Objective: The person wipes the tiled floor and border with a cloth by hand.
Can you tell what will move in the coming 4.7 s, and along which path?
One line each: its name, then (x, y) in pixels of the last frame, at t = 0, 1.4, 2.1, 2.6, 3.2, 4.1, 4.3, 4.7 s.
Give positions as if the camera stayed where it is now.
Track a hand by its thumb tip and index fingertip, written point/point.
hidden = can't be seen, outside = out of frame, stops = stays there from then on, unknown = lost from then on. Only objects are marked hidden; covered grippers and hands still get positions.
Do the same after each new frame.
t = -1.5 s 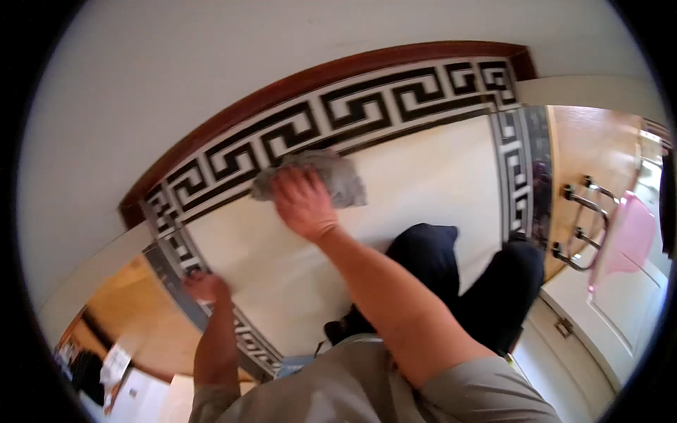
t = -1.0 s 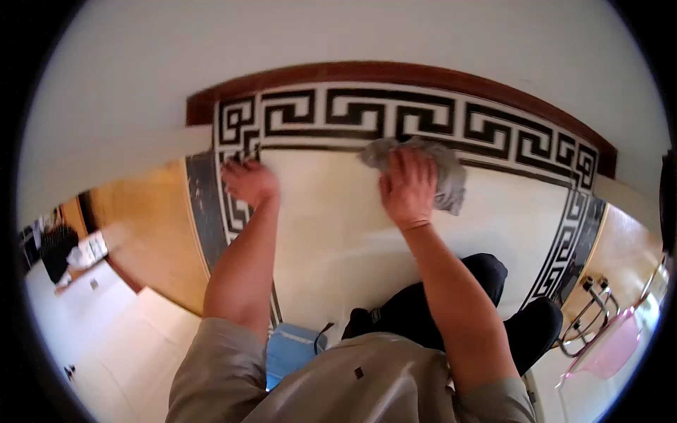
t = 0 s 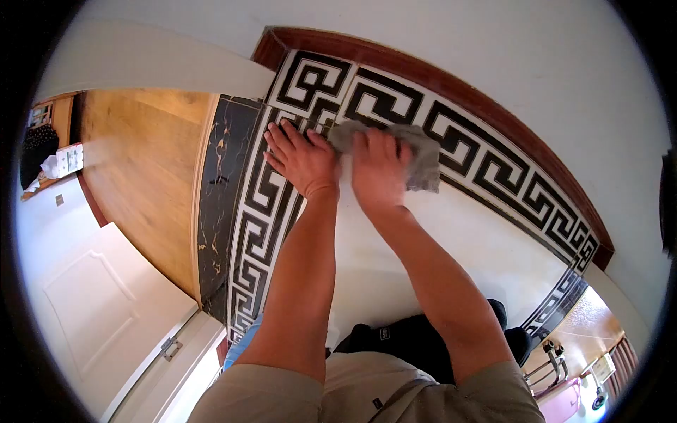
gray cleaning cloth: (394, 152) (411, 165) (407, 175) (388, 161) (422, 179) (521, 236) (520, 234) (544, 248)
left hand: (308, 131)/(282, 122) (309, 131)/(282, 122) (306, 132)/(279, 122) (306, 132)/(279, 124) (306, 131)/(280, 122) (302, 129)/(281, 118) (294, 128)/(274, 117) (292, 125)/(271, 115)
right hand: (361, 156)/(363, 138) (372, 164)/(375, 144) (416, 165)/(424, 158) (378, 132)/(384, 130) (439, 168)/(443, 164) (543, 238)/(542, 233) (544, 243)/(544, 238) (570, 262)/(571, 255)

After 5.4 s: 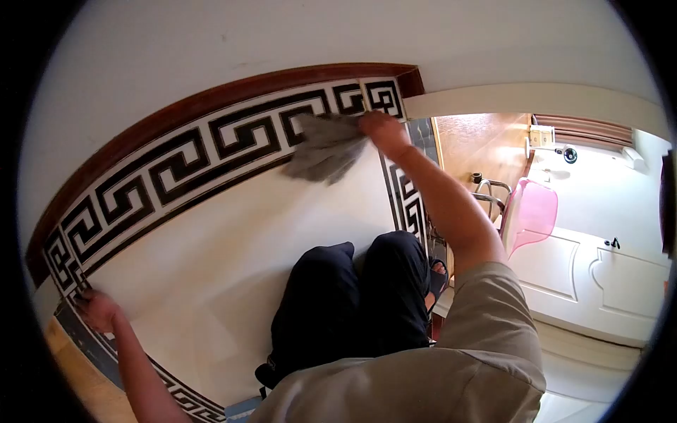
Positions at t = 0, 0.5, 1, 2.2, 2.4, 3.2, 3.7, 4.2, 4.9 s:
gray cleaning cloth: (327, 148) (343, 140) (340, 138) (343, 135) (339, 137) (236, 187) (324, 142) (307, 147) (177, 277)
right hand: (371, 130)/(362, 124) (377, 125)/(368, 119) (372, 127)/(359, 122) (379, 122)/(371, 117) (372, 127)/(365, 122) (238, 180)/(231, 176) (369, 127)/(363, 125) (327, 142)/(318, 136) (196, 256)/(193, 254)

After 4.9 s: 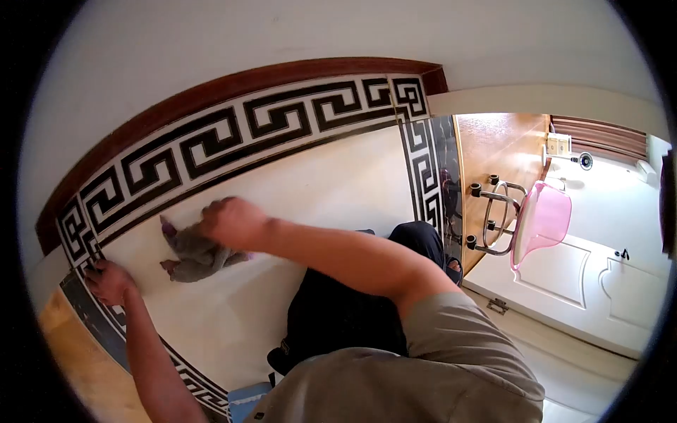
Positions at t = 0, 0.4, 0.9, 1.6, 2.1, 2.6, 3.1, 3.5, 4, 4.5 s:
gray cleaning cloth: (199, 251) (238, 195) (330, 147) (361, 137) (363, 136) (363, 134) (359, 138) (324, 158) (305, 184) (319, 181)
right hand: (220, 231)/(217, 228) (283, 166)/(279, 161) (377, 133)/(373, 128) (400, 124)/(393, 119) (397, 124)/(389, 118) (396, 121)/(389, 115) (399, 134)/(396, 131) (355, 172)/(354, 164) (324, 199)/(316, 186) (342, 166)/(346, 148)

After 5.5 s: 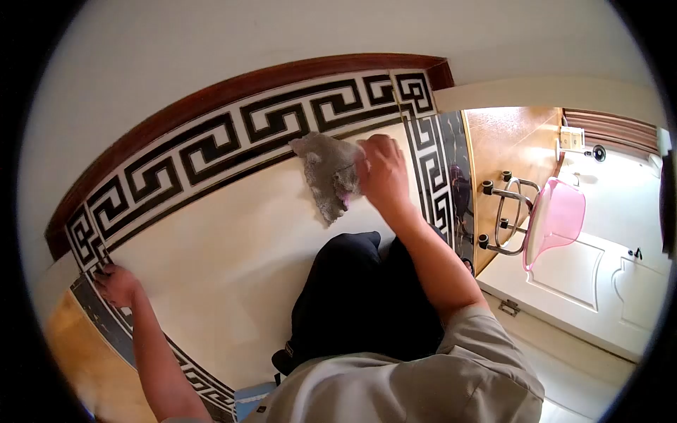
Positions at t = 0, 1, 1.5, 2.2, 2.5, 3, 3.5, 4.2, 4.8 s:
gray cleaning cloth: (331, 172) (343, 179) (389, 160) (406, 155) (404, 153) (380, 147) (403, 140) (419, 132) (425, 135)
left hand: (103, 268)/(94, 273) (104, 263)/(95, 270) (103, 262)/(92, 271) (104, 217)/(95, 217) (131, 182)/(112, 183) stops
right hand: (357, 160)/(362, 142) (319, 187)/(315, 167) (391, 151)/(391, 132) (399, 145)/(402, 127) (394, 144)/(398, 130) (362, 154)/(361, 142) (391, 140)/(389, 130) (407, 133)/(407, 125) (408, 133)/(411, 123)

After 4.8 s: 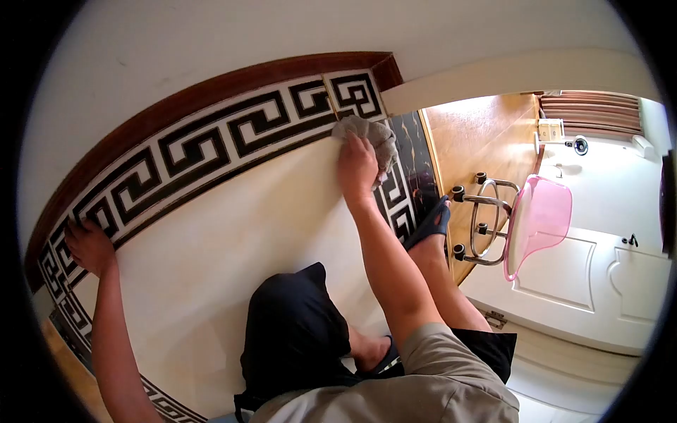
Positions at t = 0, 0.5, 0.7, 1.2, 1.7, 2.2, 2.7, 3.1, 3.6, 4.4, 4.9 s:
gray cleaning cloth: (368, 145) (334, 149) (357, 146) (309, 166) (253, 176) (294, 165) (249, 181) (302, 162) (278, 176) (291, 170) (209, 198)
right hand: (347, 144)/(350, 132) (309, 164)/(308, 152) (332, 149)/(332, 139) (272, 180)/(268, 170) (226, 204)/(217, 199) (263, 189)/(258, 187) (243, 203)/(232, 190) (271, 182)/(268, 178) (265, 186)/(266, 178) (284, 166)/(272, 162) (175, 231)/(169, 227)

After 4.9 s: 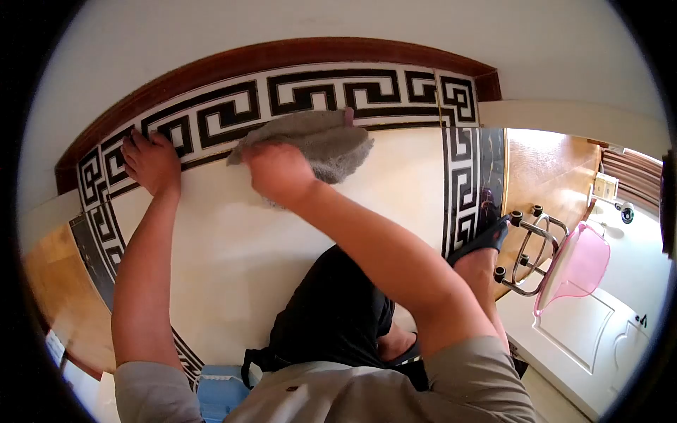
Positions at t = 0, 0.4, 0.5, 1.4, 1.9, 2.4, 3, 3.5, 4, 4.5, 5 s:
gray cleaning cloth: (307, 148) (430, 146) (428, 145) (272, 157) (424, 170) (427, 158) (417, 153) (385, 156) (382, 155) (369, 158) (373, 160)
right hand: (260, 169)/(254, 164) (422, 139)/(421, 136) (420, 138)/(418, 135) (238, 180)/(232, 173) (426, 168)/(425, 153) (426, 143)/(433, 130) (408, 140)/(413, 122) (375, 145)/(378, 126) (372, 145)/(378, 126) (347, 152)/(350, 131) (365, 147)/(370, 126)

